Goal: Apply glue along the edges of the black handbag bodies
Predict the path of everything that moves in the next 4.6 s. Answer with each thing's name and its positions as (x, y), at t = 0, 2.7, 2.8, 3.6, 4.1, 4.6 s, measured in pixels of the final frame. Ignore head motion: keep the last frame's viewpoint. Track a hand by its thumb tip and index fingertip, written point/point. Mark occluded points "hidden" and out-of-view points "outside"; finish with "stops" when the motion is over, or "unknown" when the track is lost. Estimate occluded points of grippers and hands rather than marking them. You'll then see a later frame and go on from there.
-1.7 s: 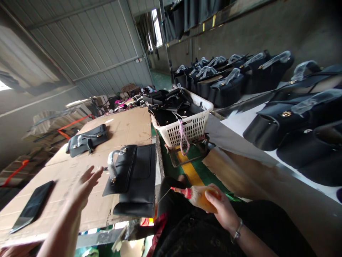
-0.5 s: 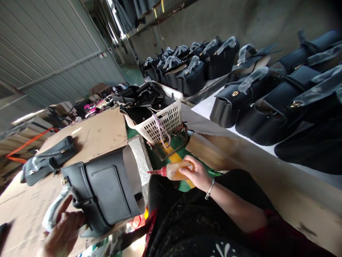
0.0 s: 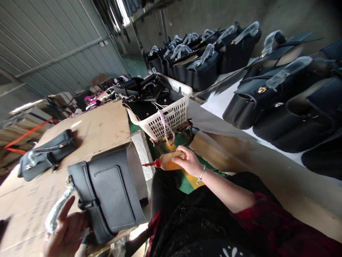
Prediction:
glue squeeze bottle with red nozzle: (170, 161) (174, 181) (175, 184) (174, 179) (179, 192) (180, 194)
black handbag body with flap: (108, 193) (114, 191) stops
left hand: (66, 217)/(73, 198) (69, 215)/(81, 198) (71, 215)/(85, 196) (69, 207)/(84, 197) (70, 212)/(85, 197) (74, 213)/(87, 196)
right hand: (172, 158)/(178, 158) (175, 175)/(179, 175) (177, 178)/(182, 178) (177, 174)/(182, 173) (180, 186)/(186, 185) (182, 191)/(189, 190)

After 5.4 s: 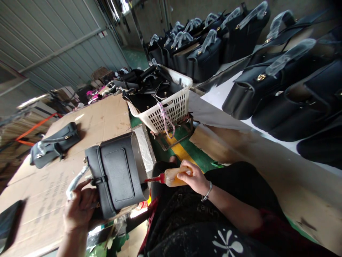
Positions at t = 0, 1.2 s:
glue squeeze bottle with red nozzle: (175, 177) (179, 185)
left hand: (78, 192)/(90, 181) (77, 185)/(92, 180)

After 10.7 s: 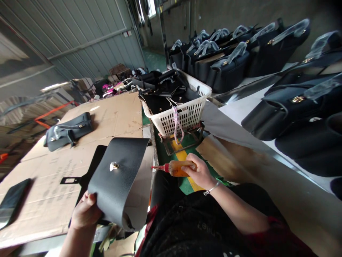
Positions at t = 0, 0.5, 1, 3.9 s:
glue squeeze bottle with red nozzle: (179, 168) (181, 188) (179, 174) (196, 182)
right hand: (182, 166)/(188, 169) (183, 183)/(189, 185) (181, 171)/(185, 171) (199, 179)/(202, 177)

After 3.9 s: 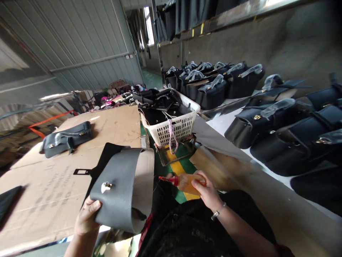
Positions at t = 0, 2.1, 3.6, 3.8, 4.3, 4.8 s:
glue squeeze bottle with red nozzle: (189, 184) (198, 190) (183, 166) (184, 171) (187, 171) (184, 176)
black handbag body with flap: (121, 188) (118, 177) (128, 164) (129, 164) (131, 163) (134, 161)
left hand: (102, 204)/(101, 198) (100, 149)/(101, 146) (115, 176)/(115, 172) (116, 177)/(115, 174) (120, 175)/(117, 173) (120, 175)/(119, 175)
right hand: (192, 180)/(194, 179) (201, 185)/(202, 187) (186, 164)/(191, 165) (186, 169)/(191, 171) (191, 168)/(194, 170) (188, 173)/(192, 176)

